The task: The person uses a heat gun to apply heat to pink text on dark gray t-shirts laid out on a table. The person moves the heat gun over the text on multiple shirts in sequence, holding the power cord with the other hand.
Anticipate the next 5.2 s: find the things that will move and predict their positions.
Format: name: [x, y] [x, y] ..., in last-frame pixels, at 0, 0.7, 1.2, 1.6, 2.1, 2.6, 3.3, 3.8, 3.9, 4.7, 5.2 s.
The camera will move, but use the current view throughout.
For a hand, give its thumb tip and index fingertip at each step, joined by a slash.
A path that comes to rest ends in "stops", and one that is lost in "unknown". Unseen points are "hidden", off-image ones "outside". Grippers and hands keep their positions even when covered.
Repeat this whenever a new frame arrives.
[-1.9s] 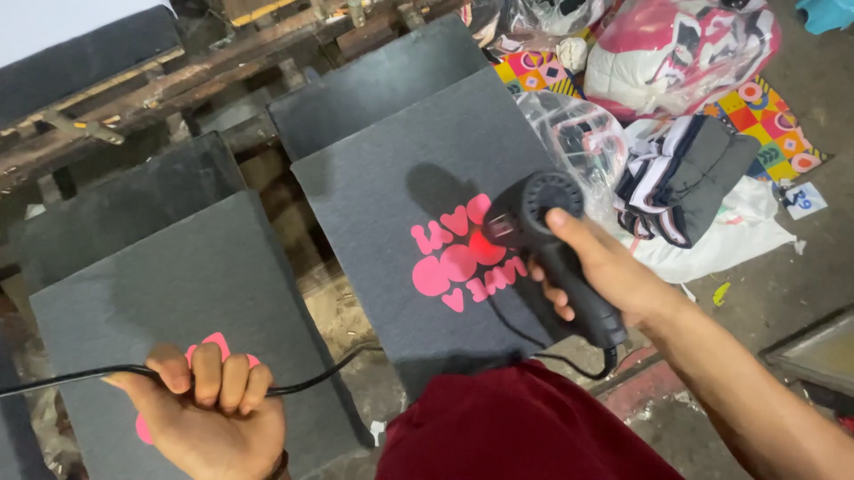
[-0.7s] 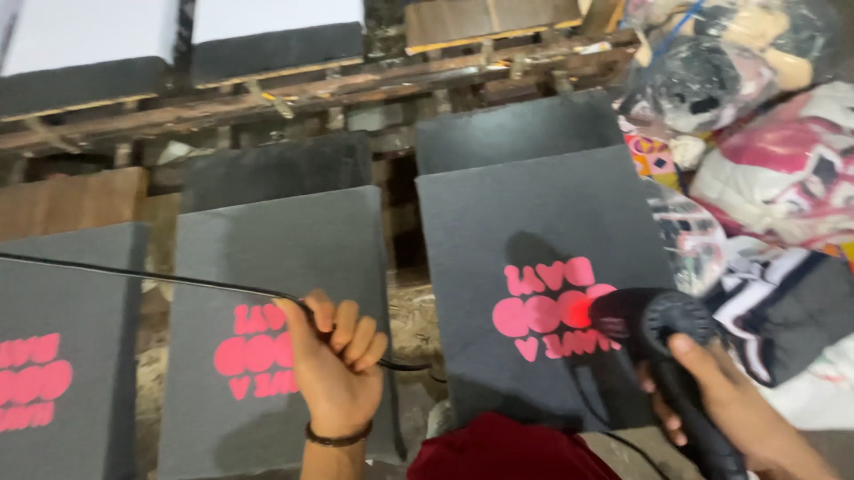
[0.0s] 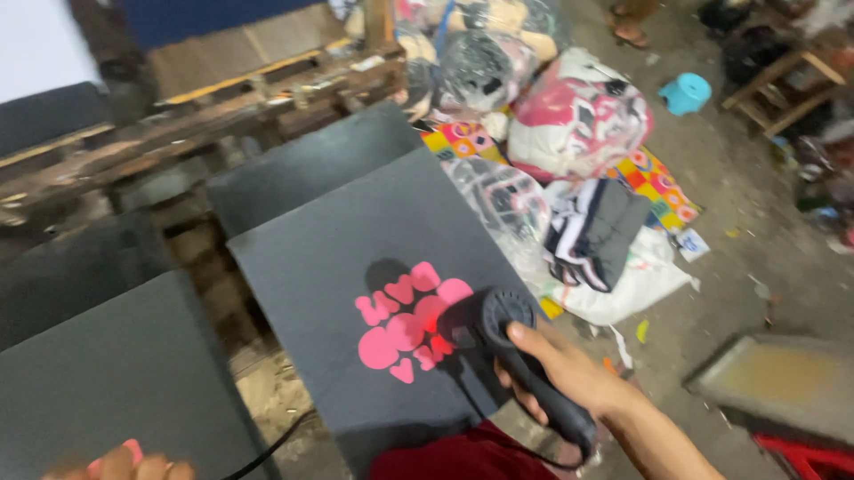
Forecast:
black heat gun: [504, 340] [532, 328] [514, 319] [507, 308] [509, 280] [492, 270] [469, 256] [450, 261] [452, 259] [482, 278] [449, 288]
black power cord: hidden hidden [222, 472] [215, 470] [204, 475] [201, 478] [203, 467] stops
right hand: [511, 324]/[507, 381] [540, 319]/[533, 369] [534, 299]/[521, 360] [529, 290]/[513, 353] [516, 266]/[510, 325] [498, 259]/[492, 319] [470, 242]/[472, 305] [457, 239]/[446, 293] [457, 239]/[456, 300] [485, 269]/[487, 325] [455, 274]/[462, 335]

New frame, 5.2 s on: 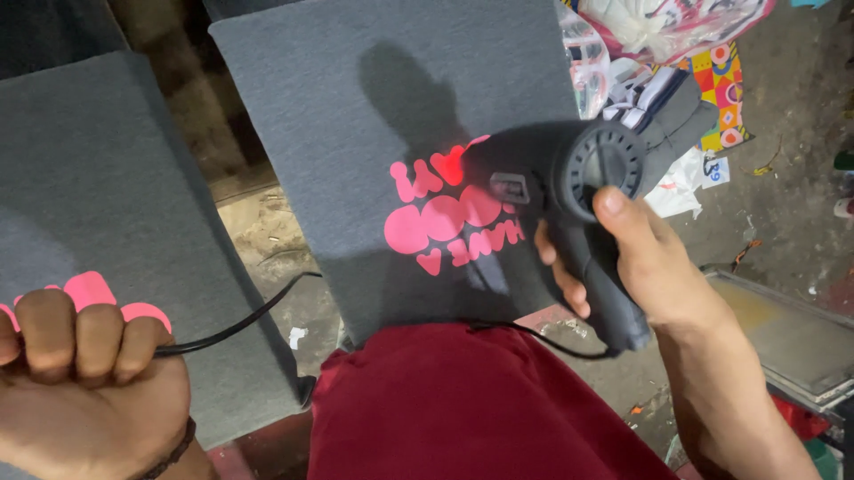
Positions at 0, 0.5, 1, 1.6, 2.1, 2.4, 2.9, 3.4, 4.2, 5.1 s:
black heat gun: [567, 197] [535, 182] [508, 180] [483, 223] [519, 215] [544, 216] [489, 233] [626, 194] [673, 308] outside
black power cord: [190, 347] [186, 350] [186, 354] [185, 359] [188, 359] [186, 358] [192, 351] [191, 350] [204, 418] outside
left hand: [4, 328]/[26, 378] outside/[21, 376] outside/[20, 374] outside/[23, 377] outside/[24, 377] outside/[22, 381] outside/[26, 378] [8, 332]/[31, 375] [13, 429]/[39, 463] outside
right hand: [602, 187]/[551, 260] [572, 163]/[527, 236] [514, 178]/[499, 233] [506, 210]/[484, 270] [531, 221]/[515, 263] [578, 217]/[533, 272] [524, 235]/[485, 295] [662, 187]/[585, 242] [719, 353]/[614, 344] outside

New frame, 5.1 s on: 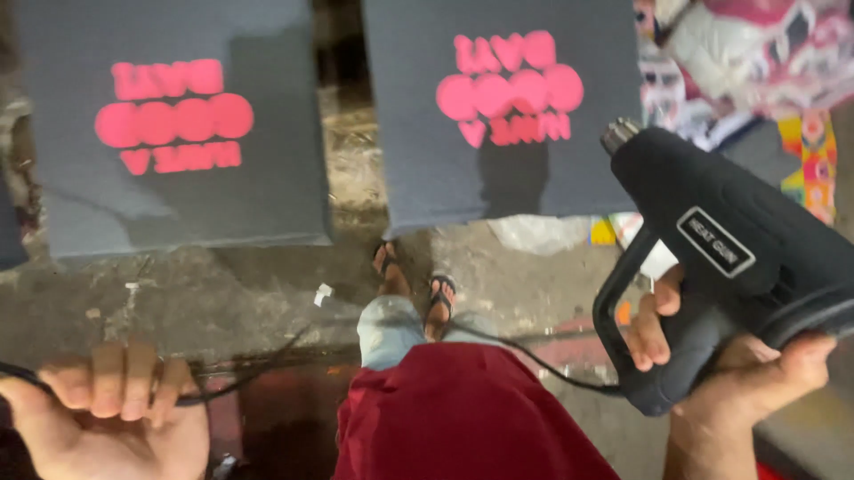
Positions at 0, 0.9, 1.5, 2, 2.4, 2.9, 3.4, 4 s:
black heat gun: [727, 260] [78, 149] [73, 123] [25, 119] outside [90, 119] outside [50, 122]
black power cord: [200, 397] [65, 328] [84, 296] [83, 308] [89, 307] [90, 298] [72, 296] [87, 295]
left hand: [7, 386]/[78, 402] [105, 351]/[113, 348] [116, 323]/[130, 327] [115, 322]/[122, 341] [121, 321]/[133, 338] [113, 318]/[127, 326] [109, 303]/[111, 327] [110, 311]/[121, 322]
right hand: [811, 342]/[673, 288] [68, 138]/[96, 174] [37, 103]/[101, 132] outside/[57, 135] outside [37, 99]/[129, 127] outside [4, 104]/[85, 137]

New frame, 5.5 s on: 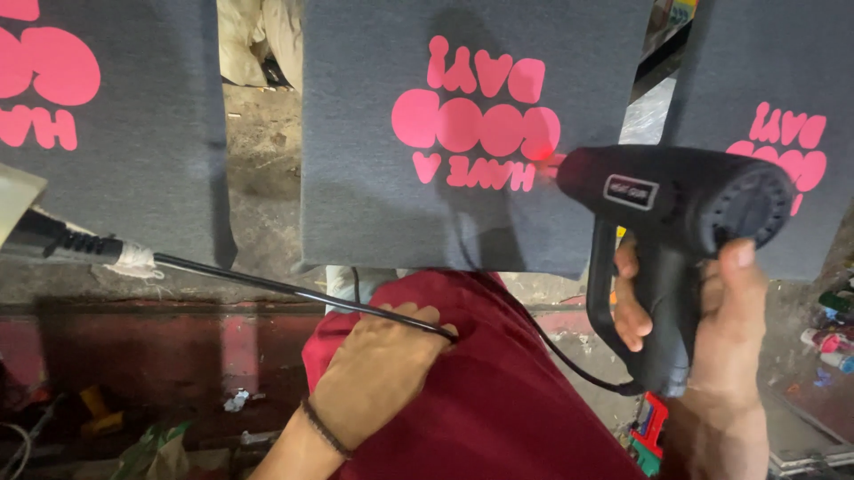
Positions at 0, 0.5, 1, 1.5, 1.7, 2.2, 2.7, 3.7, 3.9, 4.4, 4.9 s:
black heat gun: [670, 224] [567, 236] [527, 228] [527, 174] [534, 147] [496, 139] [530, 72] [485, 134] [522, 94] [557, 133] [608, 114]
cream extension socket: [13, 197] outside outside outside outside outside outside outside outside outside outside
left hand: [433, 343]/[443, 348] [433, 354]/[440, 364] [436, 357]/[443, 365] [442, 351]/[431, 368] [431, 353]/[431, 368] [432, 349]/[441, 360] [433, 346]/[442, 358] [436, 343]/[444, 359] [438, 344]/[443, 355] [448, 337]/[439, 362] [446, 338]/[448, 360]
right hand: [739, 253]/[626, 254] [638, 251]/[557, 292] [591, 235]/[522, 271] [583, 182]/[509, 222] [582, 165]/[516, 217] [564, 130]/[496, 192] [586, 76]/[515, 136] [538, 122]/[496, 210] [566, 101]/[515, 176] [624, 120]/[552, 193] [659, 120]/[568, 148]

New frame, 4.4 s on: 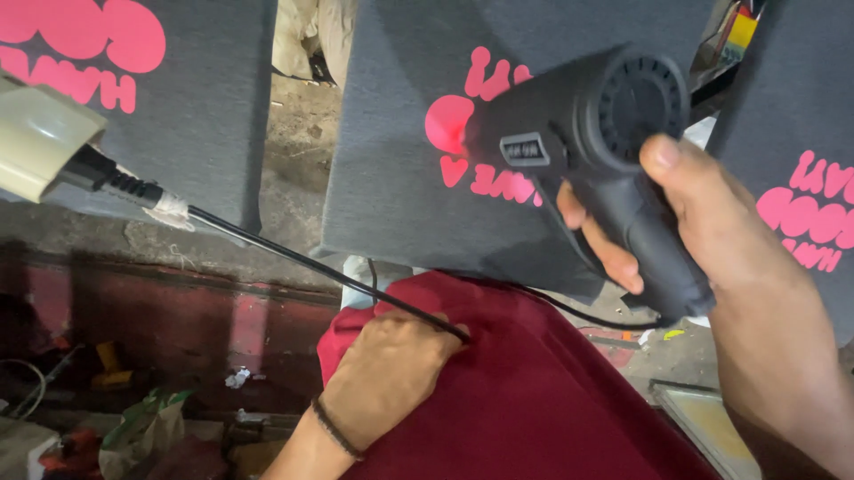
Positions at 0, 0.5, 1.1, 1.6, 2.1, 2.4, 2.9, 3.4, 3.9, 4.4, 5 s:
black heat gun: [587, 144] [641, 132] [651, 178] [656, 194] [711, 173] [730, 169] [726, 169] [731, 148] [756, 194] [760, 193] [739, 167]
black power cord: [398, 304] [398, 303] [396, 307] [394, 298] [403, 297] [406, 293] [411, 292] [410, 289] [417, 278] stops
cream extension socket: [40, 140] [44, 127] [42, 130] [39, 108] hidden hidden hidden hidden hidden hidden hidden
left hand: [452, 338]/[440, 362] [450, 338]/[448, 361] [455, 346]/[441, 360] [426, 339]/[434, 359] [449, 343]/[457, 352] [454, 336]/[461, 347] [457, 330]/[474, 334] [456, 334]/[460, 343] [480, 327]/[454, 338] [468, 327]/[463, 344] [484, 322]/[457, 336]
right hand: [655, 136]/[575, 205] [692, 142]/[597, 163] [692, 199]/[620, 202] [729, 206]/[626, 228] [770, 200]/[667, 243] [799, 190]/[682, 200] [809, 182]/[678, 198] [812, 163]/[684, 178] [838, 206]/[715, 210] [838, 222]/[704, 242] [836, 182]/[692, 191]

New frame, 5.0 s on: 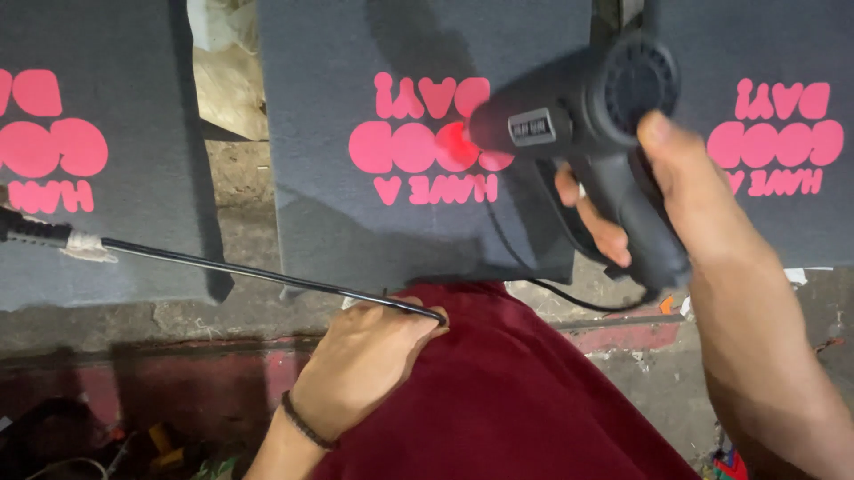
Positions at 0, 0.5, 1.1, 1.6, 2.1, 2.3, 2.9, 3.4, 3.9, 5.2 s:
black heat gun: [587, 123] [600, 58] [596, 40] [561, 70] [539, 41] [502, 66] [484, 78] [452, 35] [451, 66] [307, 358]
black power cord: [367, 297] [367, 286] [376, 276] [377, 284] [379, 291] [381, 292] [382, 293] [385, 291] [379, 294] [175, 388]
cream extension socket: hidden outside outside outside outside [2, 211] outside outside outside outside
left hand: [438, 326]/[414, 346] [417, 321]/[422, 337] [433, 307]/[428, 325] [426, 317]/[433, 330] [423, 324]/[439, 335] [423, 328]/[434, 338] [420, 328]/[434, 340] [427, 324]/[433, 343] [431, 325]/[428, 346] outside
right hand: [654, 115]/[571, 155] [642, 47]/[566, 100] [644, 23]/[567, 93] [613, 45]/[552, 139] [569, 24]/[516, 96] [548, 32]/[506, 132] [521, 42]/[485, 135] [475, 22]/[455, 94] [493, 29]/[460, 110] outside/[377, 411]

